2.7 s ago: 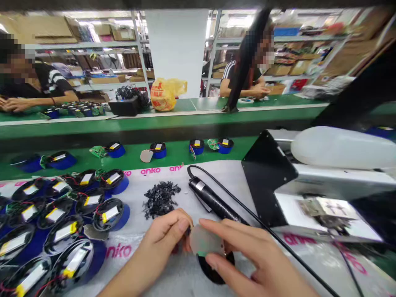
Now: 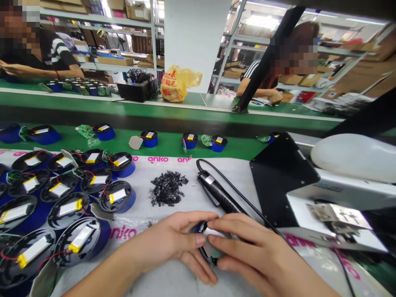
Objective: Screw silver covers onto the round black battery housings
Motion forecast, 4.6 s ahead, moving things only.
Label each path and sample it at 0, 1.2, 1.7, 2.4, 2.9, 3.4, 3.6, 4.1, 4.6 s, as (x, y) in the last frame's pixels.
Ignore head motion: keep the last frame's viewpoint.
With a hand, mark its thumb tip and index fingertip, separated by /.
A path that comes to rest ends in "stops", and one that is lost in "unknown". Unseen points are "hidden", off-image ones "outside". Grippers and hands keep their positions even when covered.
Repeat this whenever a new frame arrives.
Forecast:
round black and blue battery housing: (207, 241) (214, 244) (216, 245) (220, 246) (214, 245) (213, 245) (211, 246) (207, 243) (210, 248)
silver-backed circuit board cover: (213, 243) (217, 245) (220, 245) (223, 247) (217, 245) (217, 244) (213, 245) hidden hidden
round black lid: hidden hidden outside outside (252, 260) (251, 259) (229, 253) (218, 247) (218, 250)
left hand: (214, 241)/(222, 216) (228, 243)/(215, 219) unknown
right hand: (219, 256)/(203, 243) (232, 269)/(219, 245) outside outside (237, 276)/(247, 231) (235, 282)/(245, 225) (223, 277)/(223, 222) (214, 273)/(205, 226) (223, 278)/(211, 229)

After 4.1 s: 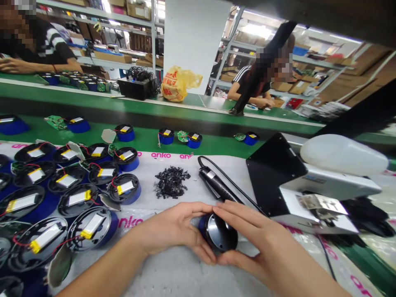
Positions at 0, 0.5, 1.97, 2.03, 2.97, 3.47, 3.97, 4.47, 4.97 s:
round black and blue battery housing: (210, 230) (209, 234) (236, 235) (235, 236) (237, 239) (243, 245) (239, 242) (240, 245) (242, 247)
round black lid: (221, 232) (217, 234) (241, 238) (241, 239) (244, 243) (248, 244) (249, 245) (251, 250) (252, 253)
black electric screwdriver: (217, 186) (217, 186) hidden hidden outside outside outside outside outside
left hand: (217, 246)/(224, 215) (234, 231)/(225, 220) (262, 231)/(252, 223) (264, 231)/(254, 224) (264, 230)/(263, 230) (282, 270)/(273, 230) (271, 272)/(265, 230) (275, 292)/(269, 232) (285, 292)/(279, 245)
right hand: (216, 256)/(208, 215) (224, 261)/(213, 218) unknown

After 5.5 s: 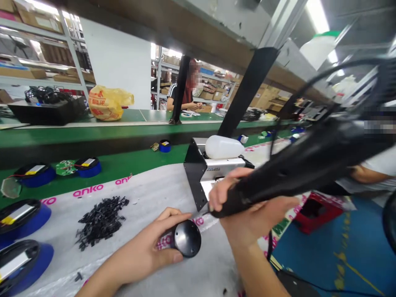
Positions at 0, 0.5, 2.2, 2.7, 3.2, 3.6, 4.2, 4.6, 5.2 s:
black electric screwdriver: (297, 165) (294, 157) hidden hidden (148, 189) (163, 188) (162, 192) stops
round black and blue battery housing: hidden hidden hidden hidden hidden (150, 244) (160, 248) (162, 239) (162, 239)
silver-backed circuit board cover: hidden hidden hidden hidden hidden hidden (135, 229) (140, 220) (145, 231)
left hand: (186, 256)/(196, 218) (195, 267)/(194, 223) outside unknown
right hand: (307, 198)/(233, 174) (318, 176)/(239, 165) unknown

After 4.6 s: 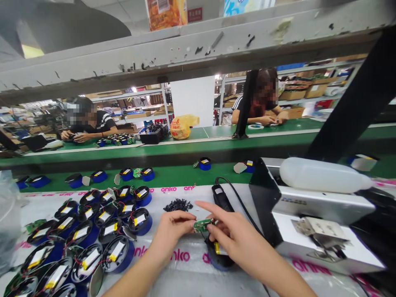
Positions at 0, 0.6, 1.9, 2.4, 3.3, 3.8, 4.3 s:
round black and blue battery housing: (222, 254) (222, 254) hidden hidden (201, 244) stops
silver-backed circuit board cover: (203, 225) (206, 237) (198, 233) (198, 232) (210, 241) (209, 247) (209, 253)
left hand: (199, 223)/(196, 222) (192, 223)/(192, 225) (190, 218)/(188, 229) (188, 218)/(194, 226) (202, 265)/(206, 228) (203, 230)/(203, 230) (203, 232)/(204, 231)
right hand: (212, 225)/(194, 212) (211, 246)/(199, 231) (203, 240)/(192, 228) (203, 239)/(192, 221) (215, 249)/(203, 228) unknown

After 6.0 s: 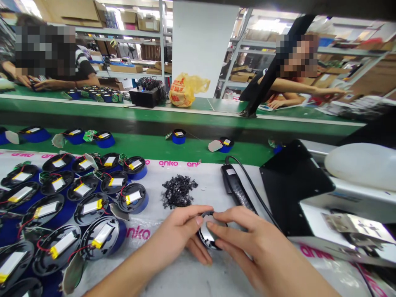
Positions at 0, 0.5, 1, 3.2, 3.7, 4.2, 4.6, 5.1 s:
silver-backed circuit board cover: (209, 229) (210, 227) (208, 230) (215, 231) (215, 232) (217, 235) stops
round black lid: hidden hidden hidden hidden (247, 240) (249, 250) (250, 240) (243, 238)
left hand: (213, 215)/(216, 210) (213, 215)/(215, 208) (213, 218)/(216, 210) (219, 223)/(214, 210) (219, 224)/(215, 212) (220, 228)/(215, 223) stops

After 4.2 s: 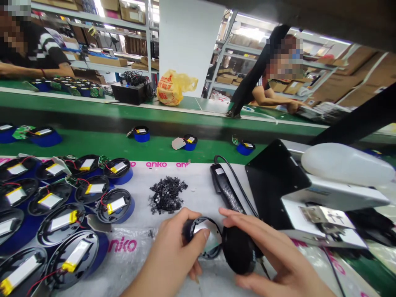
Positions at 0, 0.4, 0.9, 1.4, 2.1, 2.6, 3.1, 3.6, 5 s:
round black and blue battery housing: (203, 238) (203, 237) (202, 238) (202, 237) (202, 238) (201, 239) (199, 243) (196, 242) (233, 245)
round black lid: (239, 250) (240, 241) (233, 238) (246, 238) (240, 240) (230, 243) (206, 242) (203, 241) (236, 245)
left hand: (210, 231)/(205, 225) (210, 229)/(205, 227) (209, 229)/(203, 225) (207, 229)/(201, 225) (209, 230)/(202, 225) (209, 229)/(203, 226) (197, 238)/(202, 222) (192, 258)/(202, 224) (263, 247)/(229, 224)
right hand: (239, 267)/(231, 222) (235, 259)/(227, 221) (227, 260)/(222, 211) (233, 251)/(236, 216) (237, 257)/(234, 227) (228, 259)/(220, 228) (210, 268)/(191, 220) (212, 263)/(185, 223) unknown

